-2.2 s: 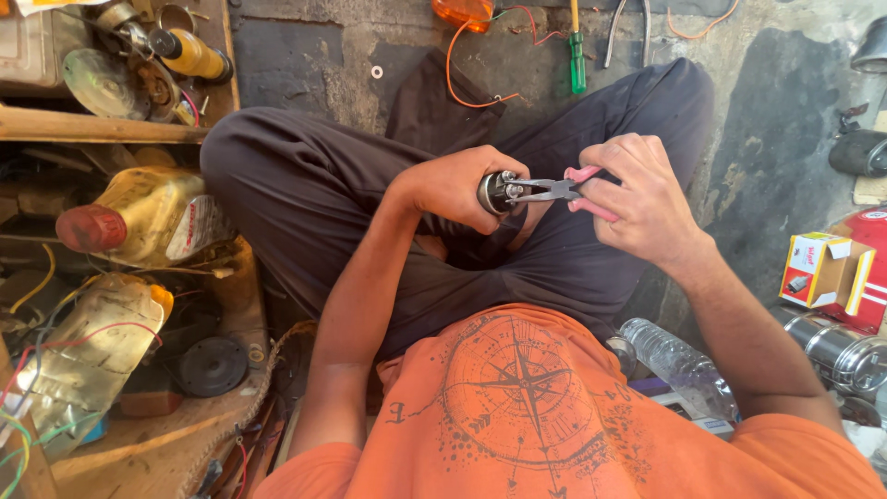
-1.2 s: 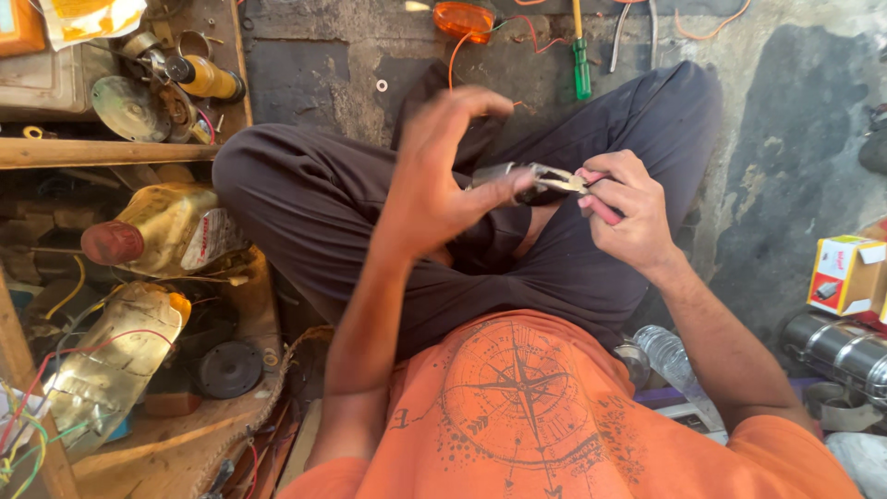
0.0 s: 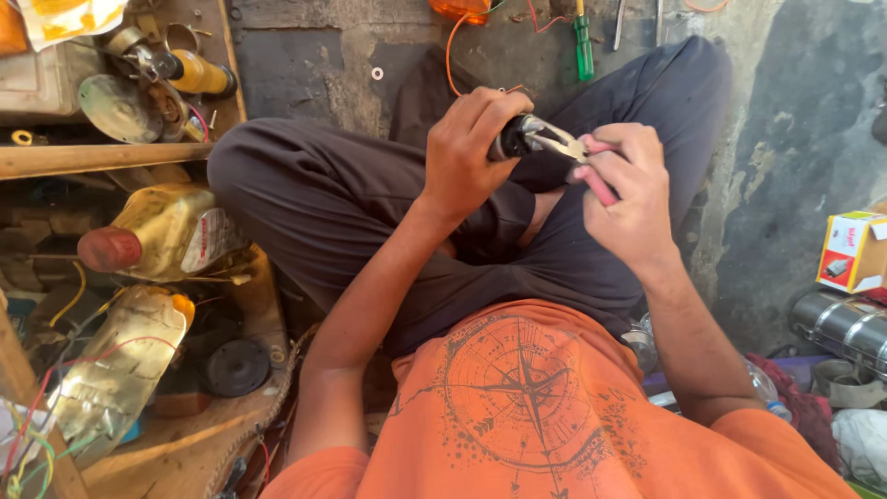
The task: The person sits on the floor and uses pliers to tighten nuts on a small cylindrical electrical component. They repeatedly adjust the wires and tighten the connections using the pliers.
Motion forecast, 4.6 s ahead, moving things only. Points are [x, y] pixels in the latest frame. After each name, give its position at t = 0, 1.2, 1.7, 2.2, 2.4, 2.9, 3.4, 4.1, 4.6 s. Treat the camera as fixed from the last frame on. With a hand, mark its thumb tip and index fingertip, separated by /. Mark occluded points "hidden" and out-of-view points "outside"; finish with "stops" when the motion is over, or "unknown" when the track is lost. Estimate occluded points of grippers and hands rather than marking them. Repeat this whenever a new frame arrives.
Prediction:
cylindrical metal solenoid with black terminal cap: [507, 140] [491, 149] [491, 150] [493, 152] [493, 153] [496, 155] [497, 162] [493, 178] [493, 165]
pink-handled needle-nose pliers: [579, 152] [563, 162] [560, 167] [567, 167] [566, 171] [567, 173] [573, 174] [566, 161] [570, 164]
left hand: [524, 147]/[525, 101] [512, 152]/[506, 110] [509, 144]/[505, 108] [510, 148]/[507, 110] [511, 149]/[508, 111] [511, 151]/[510, 112] [522, 164]/[515, 131] [516, 205]/[525, 179] [524, 197]/[519, 144]
right hand: [587, 174]/[584, 168] [573, 184]/[570, 163] [572, 197]/[567, 181] [583, 198]/[575, 181] [582, 204]/[572, 184] [577, 201]/[573, 188] [580, 189]/[582, 183] [581, 178]/[573, 161] [580, 177]/[578, 166]

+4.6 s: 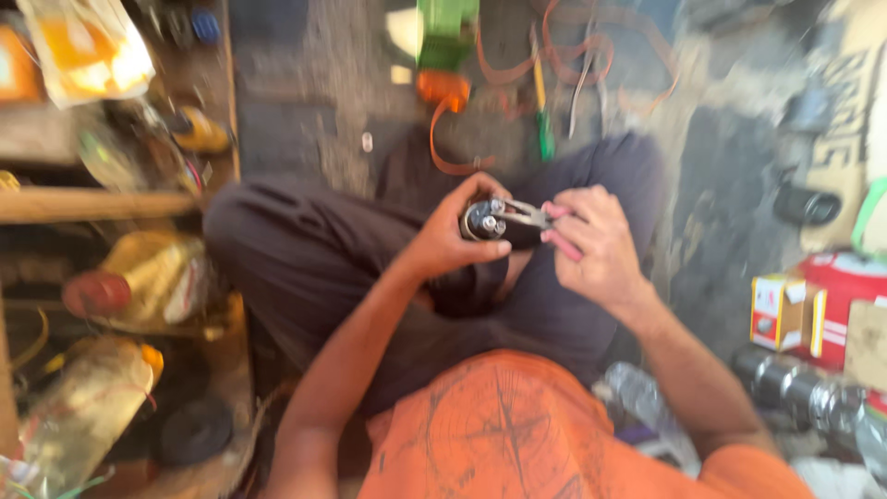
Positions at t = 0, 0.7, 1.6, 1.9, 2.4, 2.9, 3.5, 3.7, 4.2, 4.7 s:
cylindrical metal solenoid with black terminal cap: [480, 220] [507, 163] [505, 178] [498, 204] [513, 156] [512, 165] [516, 168] [504, 177] [503, 174] [521, 182]
pink-handled needle-nose pliers: [545, 222] [575, 186] [593, 200] [587, 219] [594, 186] [577, 193] [584, 194] [583, 202] [589, 197] [587, 211]
left hand: [507, 249]/[503, 204] [534, 170]/[528, 146] [535, 205]/[536, 179] [497, 263]/[515, 241] [545, 169]/[539, 145] [541, 161]/[535, 134] [546, 168]/[537, 146] [530, 204]/[534, 179] [532, 216]/[542, 184] [546, 178]/[540, 149]
right hand: [553, 233]/[552, 224] [585, 208]/[586, 203] [604, 224]/[603, 210] [607, 241]/[599, 233] [611, 230]/[597, 206] [583, 225]/[578, 204] [588, 219]/[586, 214] [593, 227]/[586, 216] [601, 231]/[589, 211] [594, 253]/[587, 222]

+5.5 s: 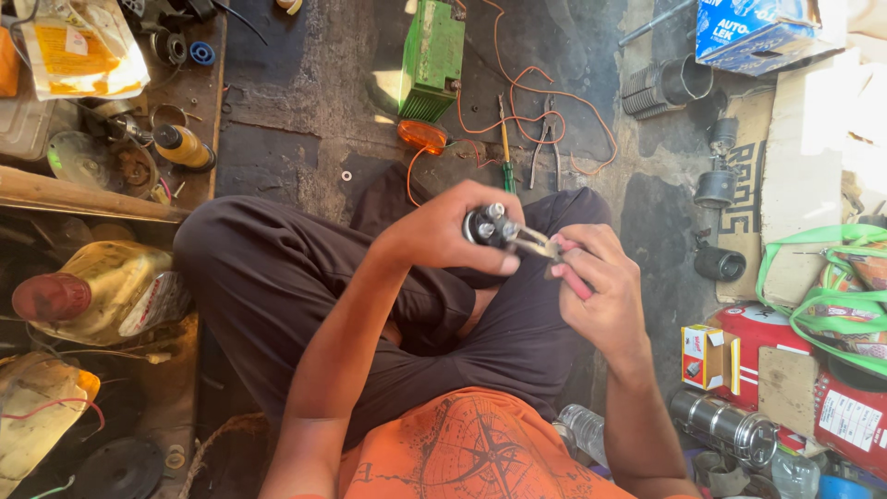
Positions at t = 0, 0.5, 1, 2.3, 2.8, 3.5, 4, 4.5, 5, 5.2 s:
cylindrical metal solenoid with black terminal cap: [484, 227] [493, 201] [505, 213] [518, 220] [511, 227] [521, 228] [514, 233] stops
pink-handled needle-nose pliers: [554, 251] [554, 228] [550, 243] [564, 250] [572, 256] [568, 254] [576, 261] [569, 255] stops
left hand: [509, 268]/[509, 245] [518, 208]/[523, 180] [523, 208]/[528, 180] [532, 222]/[541, 191] [535, 241]/[535, 215] [531, 226]/[539, 195] [536, 237]/[537, 213] [539, 232]/[540, 206] [537, 232]/[537, 206] [533, 236]/[533, 211]
right hand: [564, 266]/[562, 260] [561, 270]/[552, 243] [549, 283]/[542, 253] [565, 296]/[558, 263] [578, 283]/[573, 266] [572, 294]/[566, 269] [580, 275]/[579, 271] [577, 295]/[570, 268] [570, 289]/[566, 278] [570, 282]/[571, 277]

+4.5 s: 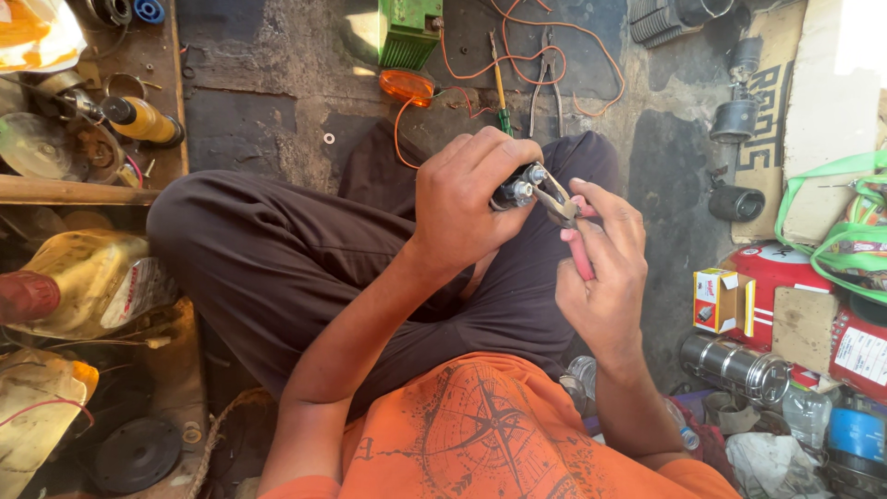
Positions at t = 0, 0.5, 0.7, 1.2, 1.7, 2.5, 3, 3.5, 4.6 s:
cylindrical metal solenoid with black terminal cap: [511, 190] [514, 192] [507, 191] [473, 216] [510, 153] [512, 189] [520, 181] [537, 194] [527, 199]
pink-handled needle-nose pliers: [570, 213] [569, 218] [568, 218] [548, 239] [574, 181] [576, 201] [503, 267] [488, 281] [488, 281]
left hand: [535, 187]/[535, 159] [533, 187]/[532, 159] [529, 193]/[527, 165] [479, 271]/[496, 244] [546, 175]/[535, 126] [537, 230]/[543, 179] [538, 195]/[535, 139] [534, 189]/[558, 148] [547, 202]/[550, 143]
right hand: [578, 254]/[570, 225] [571, 247]/[566, 237] [571, 239]/[572, 235] [562, 252]/[564, 245] [580, 203]/[576, 207] [591, 213]/[581, 212] [524, 273]/[513, 249] [560, 202]/[567, 189] [554, 210]/[567, 190]

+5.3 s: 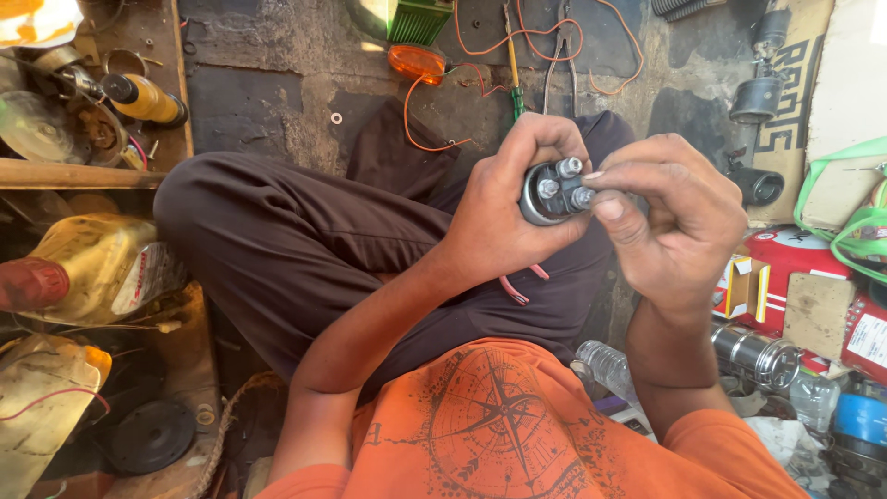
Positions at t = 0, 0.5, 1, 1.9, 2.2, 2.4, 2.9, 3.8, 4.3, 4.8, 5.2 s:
cylindrical metal solenoid with black terminal cap: [550, 193] [559, 198] [562, 198] [457, 129] [454, 125] [452, 124] [455, 124] [476, 153] [526, 177] [525, 177] [519, 173]
left hand: [588, 213]/[569, 145] [588, 218]/[584, 148] [604, 228]/[586, 158] [410, 81]/[465, 92] [405, 91]/[481, 86] [406, 90]/[489, 93] [414, 68]/[461, 81] [423, 61]/[510, 82] [546, 158]/[547, 85] [561, 176]/[547, 85] [531, 126]/[546, 140]
right hand: [597, 197]/[606, 176] [598, 205]/[618, 182] [609, 182]/[616, 167] [498, 232]/[537, 155] [468, 233]/[505, 136] [473, 228]/[497, 144] [492, 221]/[495, 155] [501, 222]/[536, 160] [548, 196]/[564, 167] [547, 198]/[562, 174] [596, 241]/[632, 133]

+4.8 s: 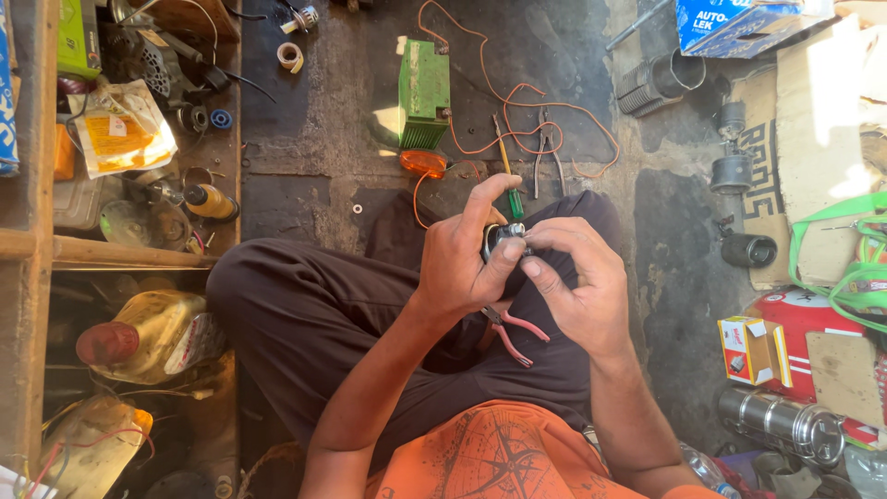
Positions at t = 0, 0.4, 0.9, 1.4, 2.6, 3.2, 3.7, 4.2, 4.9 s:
cylindrical metal solenoid with black terminal cap: [500, 243] [500, 242] [516, 234] [521, 240] [498, 237] [447, 216] [457, 221] [457, 217] [463, 226]
left hand: [525, 239]/[510, 178] [503, 206]/[519, 216] [523, 212]/[520, 218] [536, 263]/[538, 203] [529, 248]/[517, 218] [412, 172]/[455, 182] [418, 180]/[469, 190] [420, 179]/[468, 189] [440, 175]/[480, 200]
right hand: [524, 260]/[533, 240] [558, 286]/[573, 205] [526, 252]/[536, 221] [546, 244]/[547, 232] [545, 265]/[545, 221] [491, 307]/[496, 236] [484, 306]/[491, 233] [492, 289]/[504, 229] [526, 260]/[506, 237]

